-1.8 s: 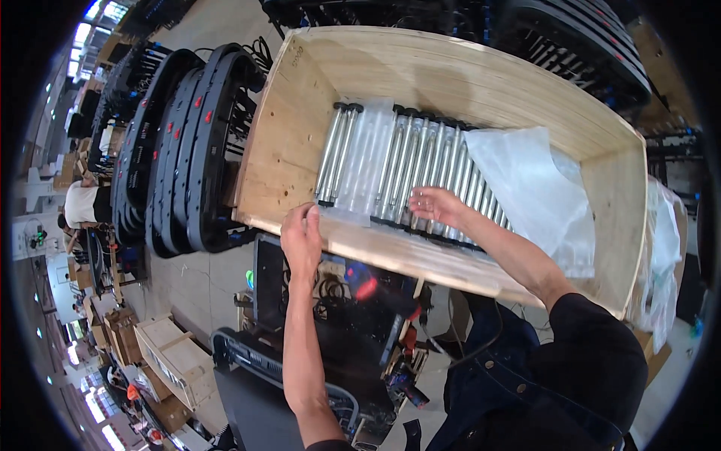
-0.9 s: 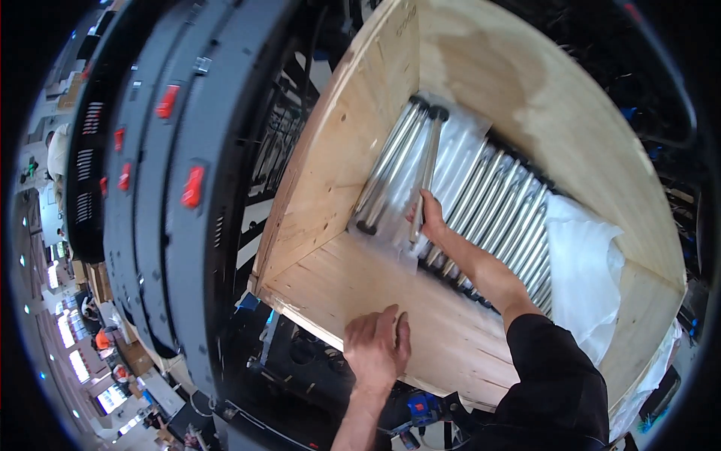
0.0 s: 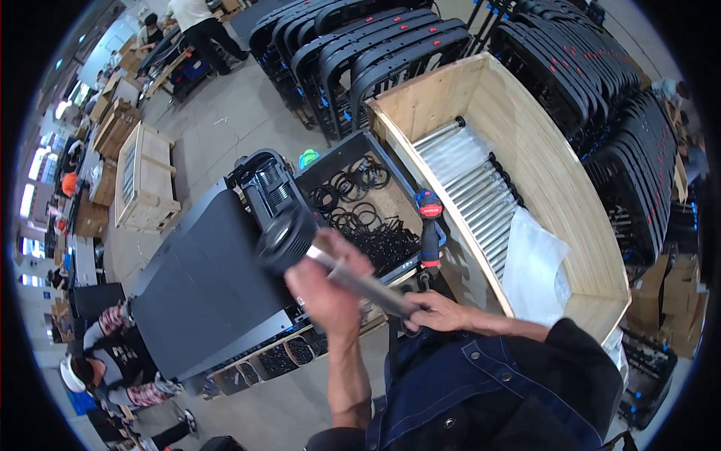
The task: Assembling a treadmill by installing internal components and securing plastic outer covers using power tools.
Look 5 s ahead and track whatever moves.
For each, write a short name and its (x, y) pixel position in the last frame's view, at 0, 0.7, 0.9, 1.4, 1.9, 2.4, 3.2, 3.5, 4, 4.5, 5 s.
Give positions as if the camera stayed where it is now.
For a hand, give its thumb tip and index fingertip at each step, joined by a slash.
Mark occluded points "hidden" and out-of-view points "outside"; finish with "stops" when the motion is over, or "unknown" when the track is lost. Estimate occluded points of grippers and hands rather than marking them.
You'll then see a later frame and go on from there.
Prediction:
steel roller with black pulley: (344, 274) (333, 306) (340, 295) (372, 300) (338, 307) (213, 194) hidden hidden hidden hidden hidden
black rubber drive belt ring: hidden (364, 213) (364, 201) (387, 298) (346, 299) (275, 140) (225, 184) (210, 200) (216, 190) (224, 179) (232, 168)
left hand: (304, 256)/(326, 234) (339, 309)/(341, 305) (346, 297)/(348, 293) (375, 305)/(362, 288) (336, 310)/(328, 295) (225, 192)/(223, 189) (230, 306)/(224, 305) (303, 336)/(301, 335) (315, 330)/(314, 332) (310, 309)/(306, 313) (305, 312)/(299, 314)
right hand: (408, 317)/(402, 310) (362, 227)/(364, 224) (358, 211)/(360, 210) (370, 287)/(368, 289) (357, 315)/(349, 288) (251, 147)/(276, 145) (196, 217)/(207, 208) (196, 197)/(214, 194) (229, 176)/(251, 172) (236, 161)/(251, 165) (302, 182)/(309, 184)

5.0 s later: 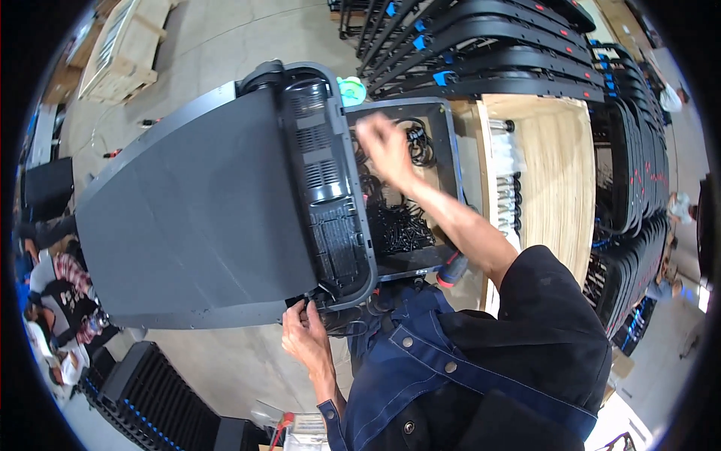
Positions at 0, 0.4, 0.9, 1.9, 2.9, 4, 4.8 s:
blue and red cordless drill with long bit: (454, 267) (454, 267) (454, 267) (454, 267) (454, 267) (427, 316) (435, 296)
black bolt: hidden hidden (407, 251) (334, 281) (329, 280) (325, 285) (319, 288)
left hand: (313, 304)/(304, 302) (309, 303)/(302, 298) (323, 313)/(325, 305) (308, 294)/(327, 287) (305, 293)/(308, 283) stops
right hand: (361, 132)/(366, 135) (381, 235)/(388, 230) (405, 249)/(408, 249) (350, 294)/(351, 290) (338, 303)/(335, 294) (412, 335)/(414, 308) (422, 318)/(422, 301)

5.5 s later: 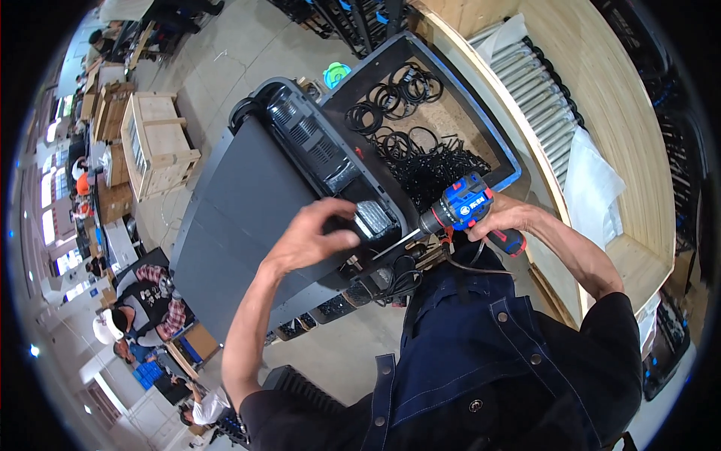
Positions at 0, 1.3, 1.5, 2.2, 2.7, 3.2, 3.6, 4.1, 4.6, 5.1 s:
black treadmill deck: (270, 214) (270, 218) (260, 235) (239, 264) (224, 352) (217, 220) (300, 219) (294, 220) (282, 216) (282, 216)
blue and red cordless drill with long bit: (464, 206) (514, 135) (507, 147) stops
left hand: (349, 240)/(349, 214) (296, 268)/(277, 263) (300, 266)/(280, 260) (262, 319)/(248, 312) (206, 408)/(191, 411) (110, 296)/(110, 285) (184, 204)/(195, 207) (233, 292)/(225, 283) (251, 315)/(245, 309) (250, 320)/(244, 316)
right hand: (475, 240)/(461, 225) (510, 162)/(522, 144) (474, 203)/(480, 196) (304, 292)/(302, 287) (286, 418)/(272, 391) (307, 223)/(292, 223) (361, 268)/(350, 264) (357, 262)/(357, 256) (349, 302)/(348, 299) (369, 311)/(363, 294)

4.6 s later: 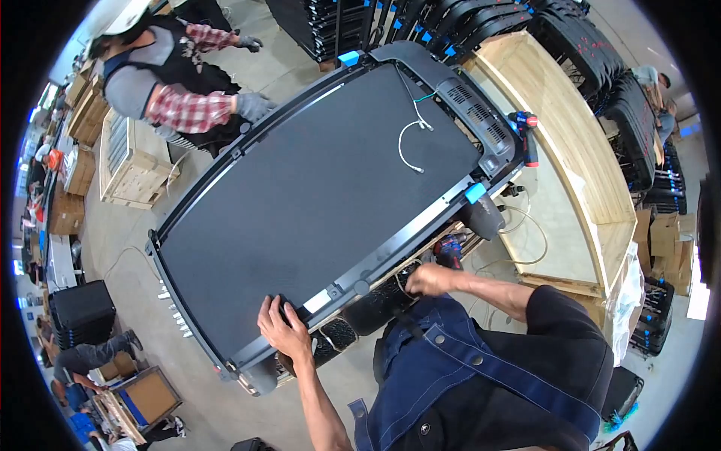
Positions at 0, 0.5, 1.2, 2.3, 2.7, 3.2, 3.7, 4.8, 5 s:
blue and red cordless drill with short bit: (448, 250) (451, 246) (479, 272) (474, 251) (469, 248) (459, 222) (470, 221) (494, 216) (493, 210)
black L-shaped bracket: hidden (354, 175) (354, 175) (354, 175) (354, 175) (354, 175) (362, 198) (440, 202) (449, 195)
small screw: hidden hidden hidden (446, 277) (438, 271) (429, 222) (448, 209) (464, 196) (462, 192)
left hand: (287, 305)/(277, 297) (291, 309)/(280, 303) (418, 288)/(414, 283) (435, 285)/(437, 274) (432, 274)/(433, 266) (390, 192)/(375, 183) (380, 207)/(377, 203) (432, 208)/(426, 213) (441, 197)/(440, 192)
right hand: (417, 282)/(414, 281) (447, 281)/(442, 260) (491, 277)/(480, 250) (501, 272)/(485, 254) (498, 268)/(479, 246) (492, 245)/(477, 227) (504, 237)/(491, 212) (518, 227)/(508, 201) (521, 221)/(510, 199)

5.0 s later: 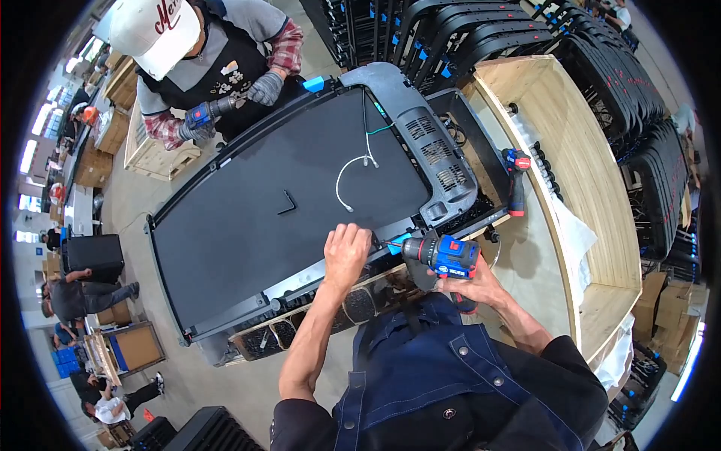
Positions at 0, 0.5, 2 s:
blue and red cordless drill with short bit: (447, 257) (416, 239) (426, 259)
left hand: (368, 240)/(365, 236) (369, 238)/(367, 229) (370, 303)/(363, 295)
right hand: (441, 284)/(438, 256) (434, 261)/(436, 246) (449, 269)/(429, 248)

